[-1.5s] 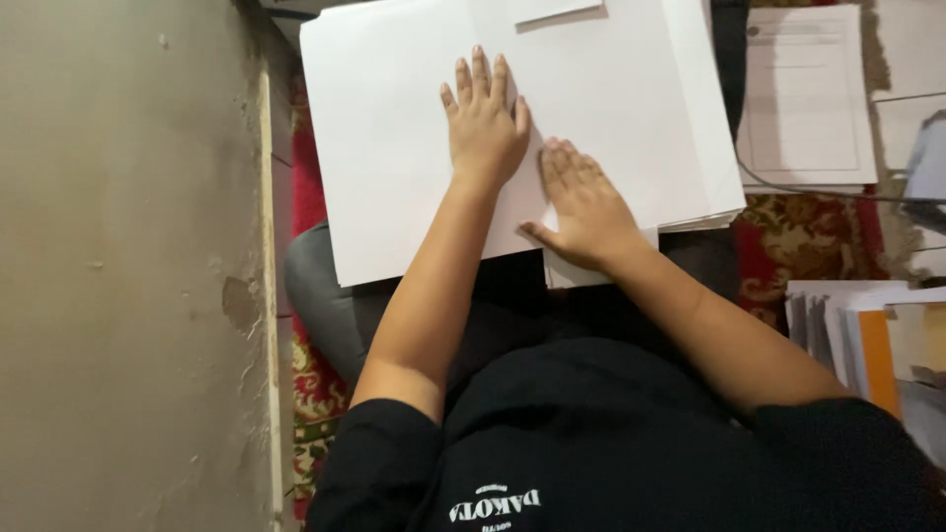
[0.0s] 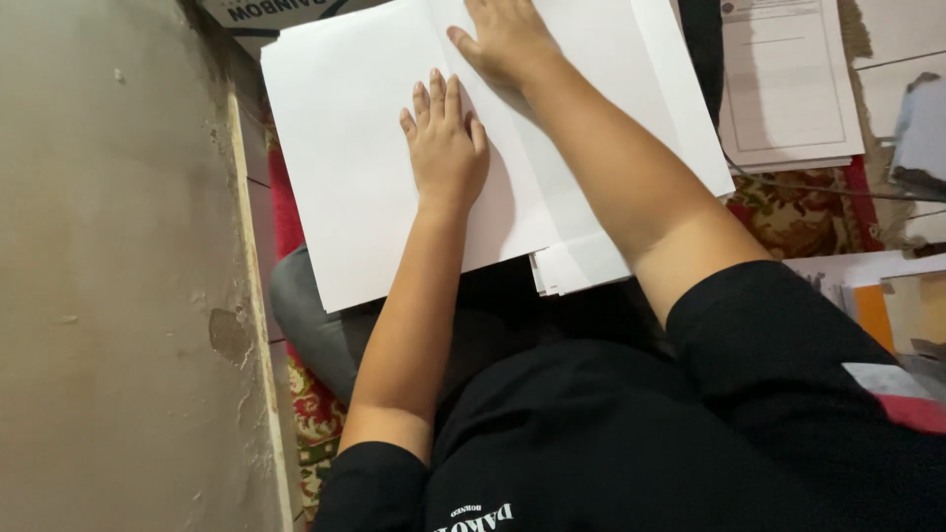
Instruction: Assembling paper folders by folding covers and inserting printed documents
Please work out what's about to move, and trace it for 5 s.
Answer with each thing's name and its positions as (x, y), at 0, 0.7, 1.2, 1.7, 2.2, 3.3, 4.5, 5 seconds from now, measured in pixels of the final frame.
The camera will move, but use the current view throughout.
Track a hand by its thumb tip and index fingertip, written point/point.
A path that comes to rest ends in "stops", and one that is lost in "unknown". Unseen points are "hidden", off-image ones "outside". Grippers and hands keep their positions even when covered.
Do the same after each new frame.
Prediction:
left hand: (470, 121)/(453, 77) (465, 113)/(442, 72) (474, 122)/(449, 79) (474, 120)/(453, 78) (509, 198)/(493, 147) (505, 142)/(485, 98) (489, 103)/(470, 58) (466, 19)/outside
right hand: (448, 31)/outside (581, 48)/outside (473, 59)/outside (568, 14)/outside (587, 57)/(606, 7) (595, 65)/(614, 38) (591, 90)/(625, 34) (562, 37)/outside

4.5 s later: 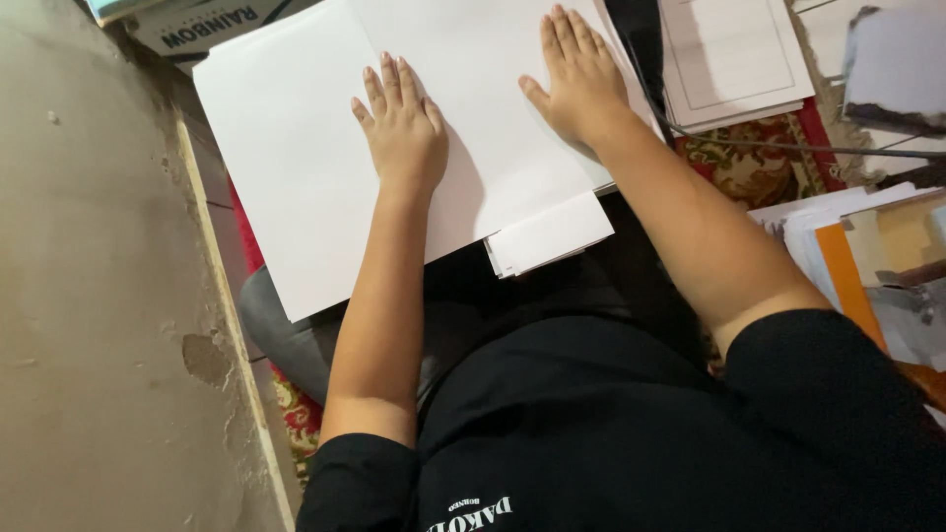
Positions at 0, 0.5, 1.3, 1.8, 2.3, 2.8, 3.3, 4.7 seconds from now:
left hand: (422, 102)/(396, 60) (389, 22)/outside (464, 111)/(433, 72) (462, 115)/(436, 71) (479, 113)/(457, 70) (474, 103)/(450, 58) (486, 112)/(468, 64) (465, 101)/(448, 56)
right hand: (520, 74)/(545, 13) (486, 25)/outside (526, 101)/(548, 40) (509, 60)/outside (494, 69)/(525, 5) (546, 133)/(561, 75) (571, 166)/(581, 105) (679, 128)/(683, 120)

